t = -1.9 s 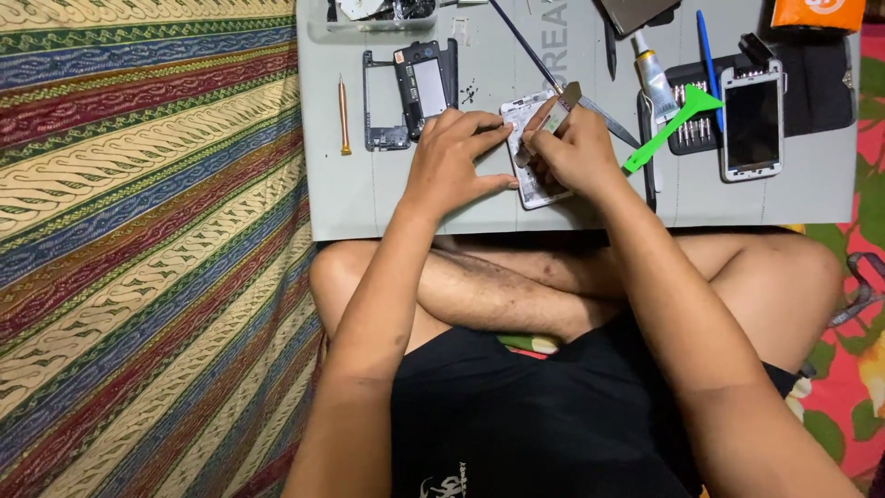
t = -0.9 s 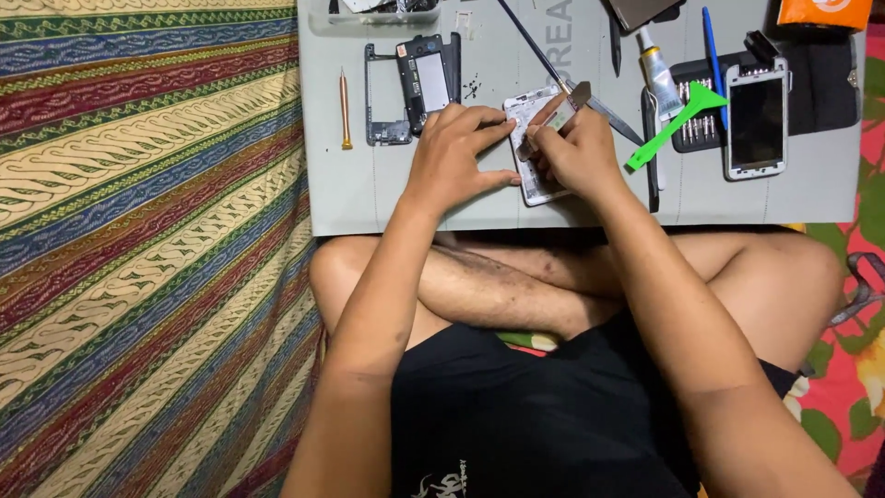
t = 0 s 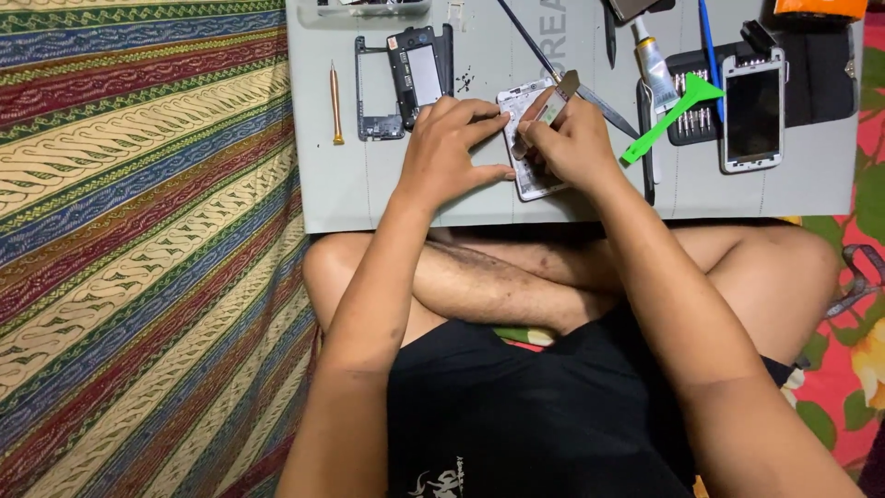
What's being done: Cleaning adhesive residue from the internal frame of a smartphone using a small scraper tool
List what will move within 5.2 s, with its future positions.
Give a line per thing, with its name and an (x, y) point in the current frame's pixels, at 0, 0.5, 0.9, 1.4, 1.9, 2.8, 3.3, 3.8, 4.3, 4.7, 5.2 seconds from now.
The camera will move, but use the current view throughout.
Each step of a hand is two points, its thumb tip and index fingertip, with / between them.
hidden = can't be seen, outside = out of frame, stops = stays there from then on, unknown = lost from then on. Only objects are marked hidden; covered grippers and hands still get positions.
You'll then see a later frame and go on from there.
flat metal scraper tool: (549, 109) (553, 108) (553, 108) (555, 109) (555, 111) (553, 113) (597, 113) (592, 114) (588, 116) (574, 125) (575, 119)
left hand: (510, 176)/(509, 118) (510, 175)/(509, 118) (516, 174)/(507, 124) (519, 174)/(508, 122) (514, 174)/(508, 122) (514, 174)/(508, 122) (514, 176)/(512, 141) (524, 172)/(516, 171) (537, 185)/(528, 179) (540, 199)/(516, 130) (529, 176)/(497, 89)
right hand: (529, 127)/(525, 128) (530, 120)/(528, 121) (531, 123)/(524, 120) (529, 124)/(526, 121) (531, 123)/(526, 118) (530, 129)/(525, 124) (571, 106)/(567, 109) (566, 108)/(564, 108) (562, 113)/(561, 111) (541, 125)/(549, 117) (551, 123)/(553, 111)

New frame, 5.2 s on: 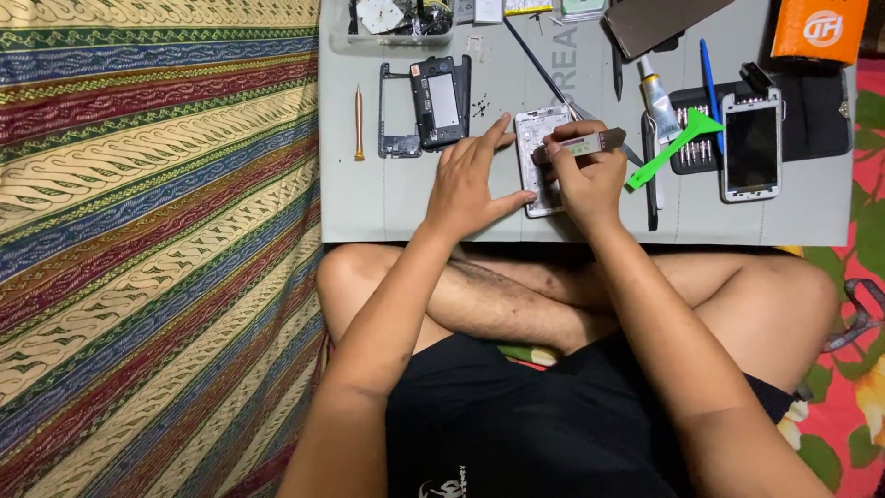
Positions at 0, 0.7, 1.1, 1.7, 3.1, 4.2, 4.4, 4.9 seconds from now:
flat metal scraper tool: (579, 145) (577, 145) (588, 158) (581, 172) (571, 178) stops
left hand: (534, 197)/(506, 115) (539, 202)/(513, 122) (548, 216)/(528, 134) (537, 191)/(538, 151) stops
right hand: (556, 148)/(558, 137) (559, 158)/(566, 134) (570, 163)/(578, 145) (563, 167)/(557, 165) (550, 176)/(541, 176) stops

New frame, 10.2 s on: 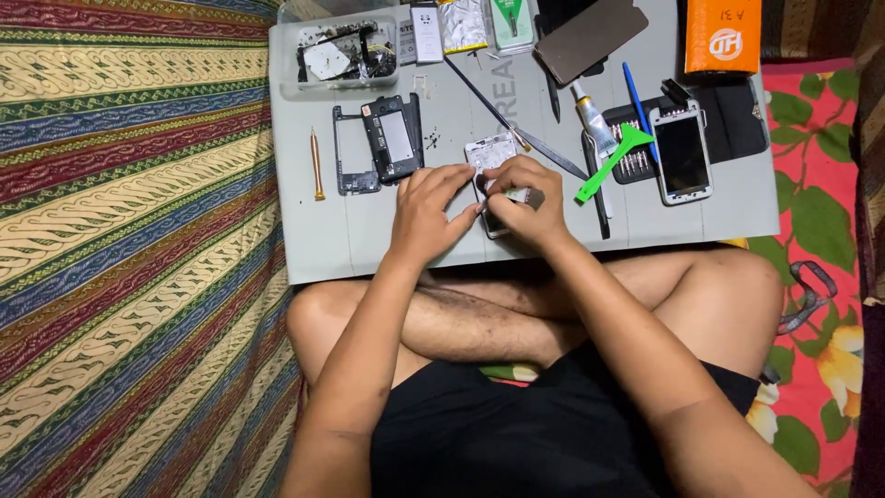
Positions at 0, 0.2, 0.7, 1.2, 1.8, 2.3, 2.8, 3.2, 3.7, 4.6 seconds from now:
flat metal scraper tool: (514, 194) (516, 193) (519, 191) (520, 193) (520, 192) (548, 163) (545, 166) (548, 163) (535, 167) (512, 148)
left hand: (481, 208)/(477, 173) (482, 207)/(476, 173) (480, 209)/(476, 173) (481, 208)/(476, 173) (479, 207)/(475, 173) (473, 205)/(471, 170) (453, 189)/(463, 173) (458, 187)/(466, 177) (482, 203)/(460, 150) (479, 206)/(465, 155)
right hand: (496, 196)/(491, 198) (497, 195)/(490, 197) (497, 198)/(494, 202) (499, 199)/(498, 204) (499, 197)/(498, 202) (539, 168)/(536, 152) (527, 161)/(527, 145) (530, 158)/(527, 153) (511, 169)/(514, 162) (495, 153)/(495, 147)

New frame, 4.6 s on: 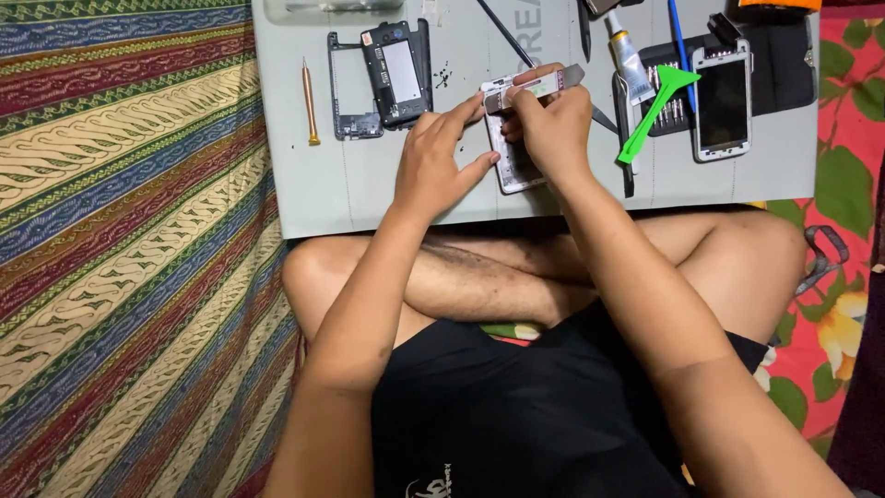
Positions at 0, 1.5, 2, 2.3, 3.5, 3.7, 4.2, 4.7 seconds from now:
flat metal scraper tool: (535, 89) (532, 88) (529, 89) (537, 120) (540, 131) (529, 82) (549, 194) (538, 191)
left hand: (492, 156)/(481, 95) (497, 155)/(483, 101) (497, 155)/(484, 102) (499, 155)/(484, 104) (505, 164)/(487, 109) (501, 162)/(487, 110) (512, 183)/(487, 107) (511, 186)/(492, 113)
right hand: (516, 94)/(515, 86) (517, 93)/(508, 93) (515, 94)/(510, 91) (523, 124)/(522, 121) (523, 136)/(522, 135) (512, 87)/(507, 87) (536, 181)/(534, 169) (523, 174)/(526, 161)

